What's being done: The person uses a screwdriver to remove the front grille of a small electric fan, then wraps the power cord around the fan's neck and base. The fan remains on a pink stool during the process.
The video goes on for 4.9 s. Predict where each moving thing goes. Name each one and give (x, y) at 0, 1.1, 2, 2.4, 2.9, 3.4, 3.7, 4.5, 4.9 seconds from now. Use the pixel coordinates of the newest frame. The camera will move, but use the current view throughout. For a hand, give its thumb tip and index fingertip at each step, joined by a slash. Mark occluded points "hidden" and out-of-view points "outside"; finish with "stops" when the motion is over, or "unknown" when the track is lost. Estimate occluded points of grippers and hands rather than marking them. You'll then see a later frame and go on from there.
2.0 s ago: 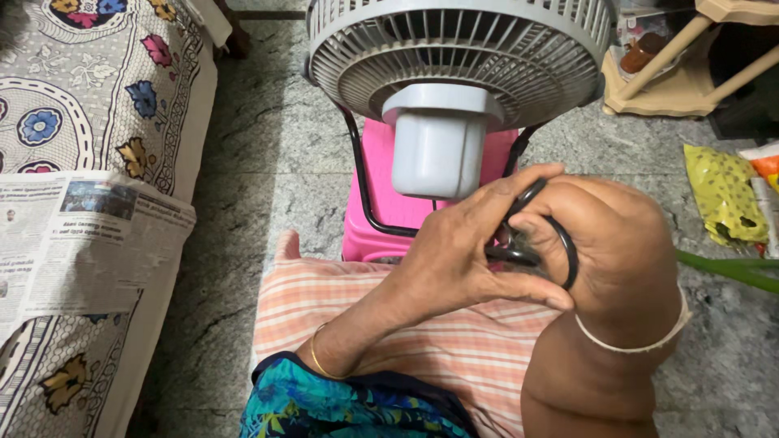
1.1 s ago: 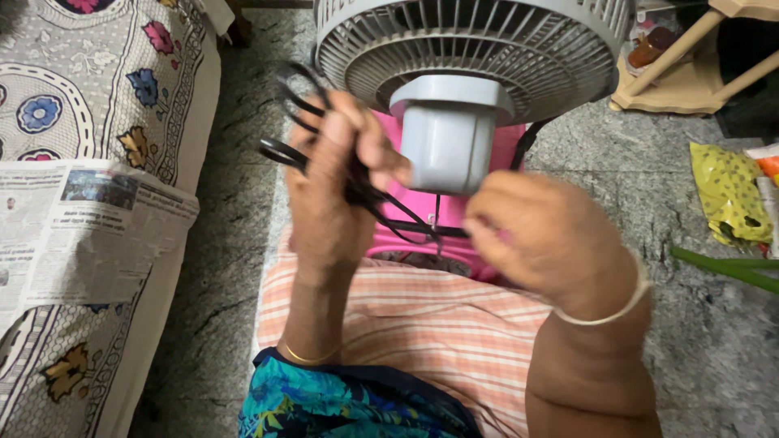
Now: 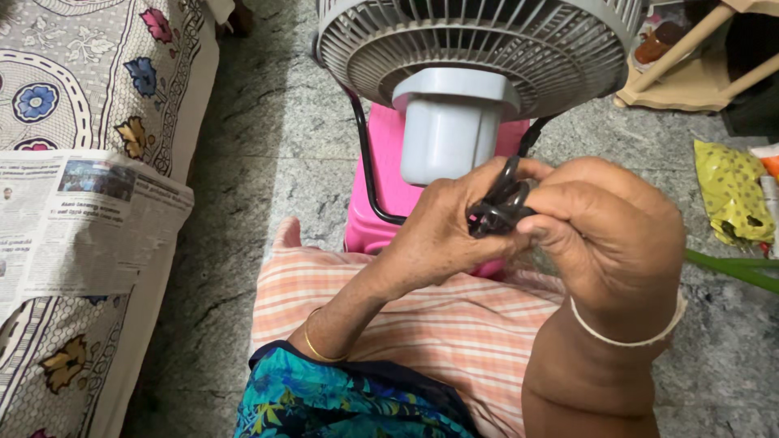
black power cord with plug: (499, 204) (516, 202) (526, 202) (540, 207) (547, 211) (555, 241) (559, 235) (540, 258) (548, 231)
left hand: (540, 249)/(545, 178) (553, 263)/(541, 150) (530, 225)/(501, 105) (524, 232)/(488, 106) (530, 242)/(532, 173) (545, 267)/(548, 223) (552, 255)/(540, 208) (551, 311)/(531, 259) (571, 282)/(565, 160)
right hand: (511, 222)/(519, 201) (523, 192)/(530, 180) (501, 251)/(525, 159) (506, 232)/(529, 184) (532, 218)/(565, 187) (530, 220)/(555, 213) (541, 203)/(565, 208) (537, 246)/(561, 234) (564, 207)/(579, 189)

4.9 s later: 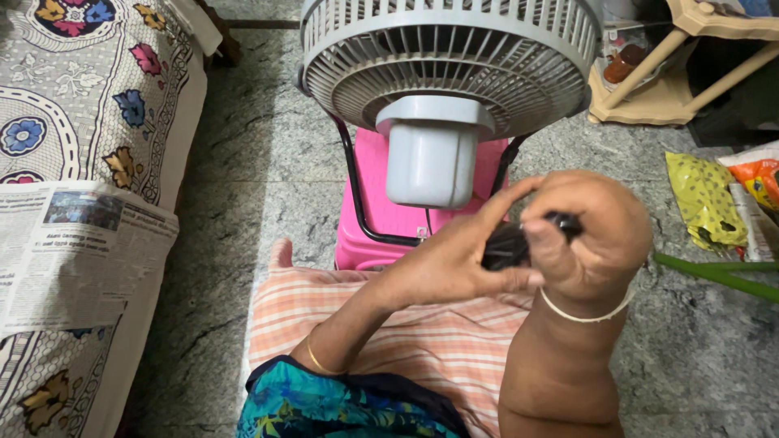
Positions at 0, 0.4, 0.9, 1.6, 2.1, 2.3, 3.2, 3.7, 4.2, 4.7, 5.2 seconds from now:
black power cord with plug: (521, 241) (442, 158) (421, 147) (420, 143) (518, 200) (544, 224) (435, 188) (405, 180) (424, 161) (459, 168) (392, 163)
amber-handled screwdriver: hidden hidden (499, 195) (517, 177) (547, 166) (625, 139) (510, 227) (481, 212) (520, 200) (565, 201) (487, 218)
crumpled grey-white paper wad: hidden hidden hidden hidden hidden (636, 186) (538, 243) (595, 222) hidden hidden hidden
left hand: (546, 288)/(535, 174) (472, 167)/(474, 165) (453, 151)/(450, 156) (438, 147)/(456, 152) (539, 221)/(542, 211) (558, 244)/(554, 217) (486, 231)/(470, 209) (463, 201)/(451, 189) (473, 184)/(465, 165) (488, 181)/(498, 178) (439, 164)/(426, 138)
right hand: (532, 218)/(546, 201) (587, 145)/(580, 145) (511, 175)/(515, 174) (515, 187)/(527, 191) (542, 175)/(566, 175) (597, 150)/(616, 164) (487, 239)/(507, 216) (537, 198)/(555, 191) (494, 213)/(514, 208) (503, 217)/(527, 188) (443, 252)/(468, 199)

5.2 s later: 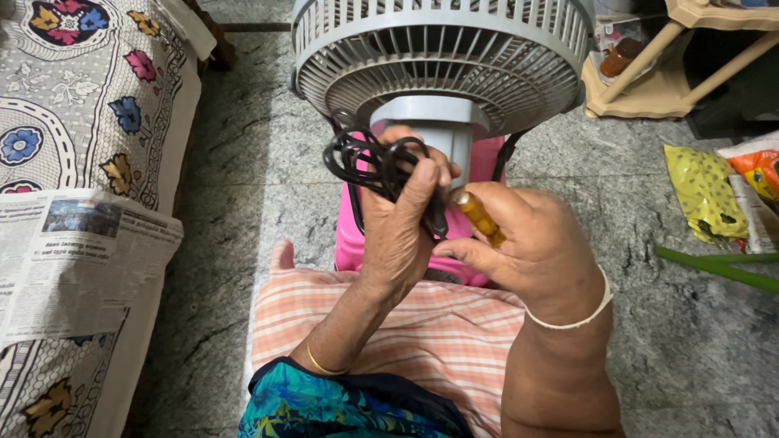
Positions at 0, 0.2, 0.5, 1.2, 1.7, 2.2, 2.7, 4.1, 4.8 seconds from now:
black power cord with plug: (383, 167) (375, 165) (373, 160) (530, 247) (451, 170) (491, 207) (470, 189) (506, 176) (442, 86)
amber-handled screwdriver: (481, 220) (473, 221) (525, 220) (579, 215) (634, 232) (693, 225) (555, 211) (565, 182) (641, 63)
left hand: (431, 166)/(418, 140) (418, 162)/(401, 125) (425, 164)/(412, 133) (510, 247)/(534, 201) (480, 180)/(502, 188) (517, 217)/(535, 232) (475, 212)/(487, 139) (512, 227)/(496, 126) (489, 132)/(465, 94)
right hand: (438, 255)/(462, 201) (446, 236)/(460, 202) (495, 224)/(508, 209) (561, 242)/(557, 230) (598, 259)/(582, 230) (623, 203)/(623, 187) (502, 225)/(515, 213) (510, 189)/(531, 155) (594, 94)/(586, 77)

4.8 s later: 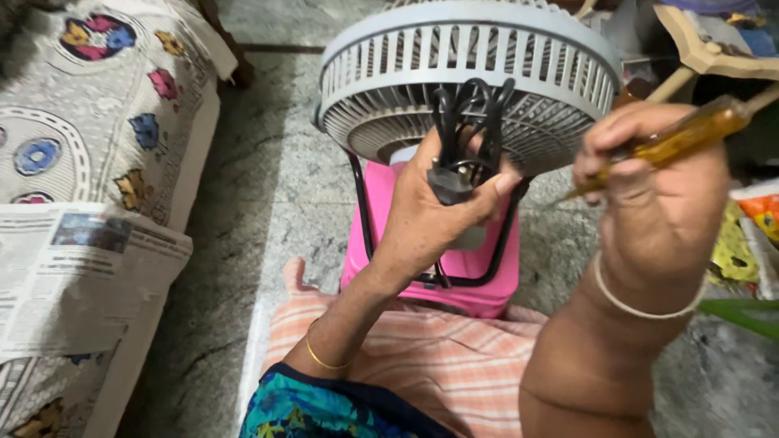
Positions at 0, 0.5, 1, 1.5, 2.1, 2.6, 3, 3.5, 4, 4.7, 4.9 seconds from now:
black power cord with plug: (466, 140) (470, 156) (444, 156) (430, 149) (428, 154) (429, 155) (431, 158) (440, 159) (481, 173) (494, 170) (487, 166)
amber-handled screwdriver: (663, 146) (561, 152) (526, 152) (504, 134) (501, 136) (502, 137) (507, 145) (518, 149) (544, 165) (597, 181) (583, 188)
crumpled grey-white paper wad: hidden hidden (695, 111) (646, 114) (600, 116) (613, 121) (624, 124) (639, 128) hidden hidden hidden
left hand: (510, 187)/(487, 148) (506, 186)/(479, 145) (487, 185)/(459, 138) (475, 177)/(444, 137) (473, 179)/(439, 135) (473, 181)/(444, 140) (474, 186)/(444, 142) (480, 187)/(453, 141) (511, 202)/(489, 152) (523, 200)/(510, 157) (514, 195)/(506, 161)
right hand: (618, 172)/(608, 149) (529, 176)/(524, 138) (681, 114)/(690, 95) (618, 70)/(620, 69) (611, 124)/(619, 108) (582, 98)/(587, 90) (560, 112)/(587, 106) (606, 98)/(606, 94) (555, 151)/(553, 142) (565, 204)/(582, 162) (558, 216)/(572, 172)

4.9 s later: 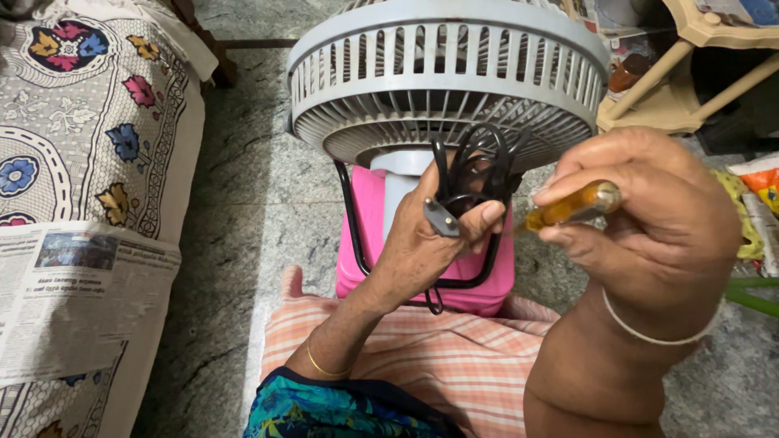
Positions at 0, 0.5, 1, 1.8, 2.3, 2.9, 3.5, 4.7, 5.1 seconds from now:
black power cord with plug: (470, 176) (481, 178) (469, 194) (450, 203) (459, 221) (395, 179) (430, 197) (504, 225) (447, 210)
amber-handled screwdriver: (566, 208) (505, 196) (490, 223) (509, 259) (516, 252) (578, 169) hidden hidden hidden
crumpled grey-white paper wad: hidden (534, 202) (522, 224) hidden hidden hidden hidden hidden hidden
left hand: (498, 208)/(490, 169) (524, 257)/(491, 163) (503, 268)/(497, 159) (489, 272)/(480, 210) (492, 231)/(475, 225) (461, 194)/(452, 169) (493, 226)/(475, 173) (507, 213)/(521, 182) (403, 176)/(472, 175)
right hand: (540, 239)/(555, 190) (497, 223)/(514, 186) (492, 246)/(497, 202) (501, 265)/(496, 232) (502, 258)/(502, 224) (555, 191)/(577, 164) (462, 228)/(456, 204) (520, 189)/(535, 188) (511, 206)/(524, 200)

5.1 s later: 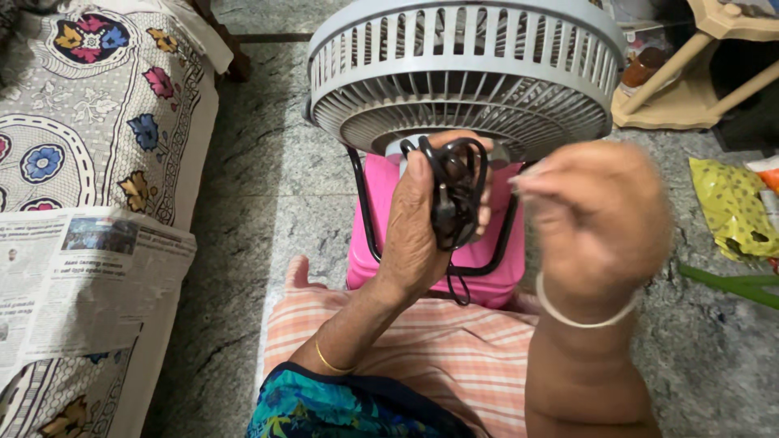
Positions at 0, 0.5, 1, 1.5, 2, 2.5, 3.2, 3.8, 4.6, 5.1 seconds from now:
black power cord with plug: (453, 189) (492, 177) (471, 168) (475, 163) (471, 164) (418, 152) (482, 161) (489, 163) stops
crumpled grey-white paper wad: hidden hidden hidden (527, 190) (583, 147) (645, 99) (592, 29) (545, 46) (561, 54) (574, 45)
left hand: (410, 154)/(478, 156) (489, 178)/(492, 136) (471, 177)/(488, 129) (449, 168)/(461, 97) (492, 197)/(479, 113) (453, 155)/(427, 110) (455, 190)/(463, 114) (457, 196)/(466, 115) stops
right hand: (515, 180)/(528, 174) (503, 172)/(517, 161) (519, 173)/(522, 168) (508, 201)/(516, 175) (477, 222)/(498, 197) (642, 105)/(653, 83) (572, 39)/(585, 34) (554, 65)/(548, 56) (571, 66)/(565, 39) (597, 54)/(596, 19)

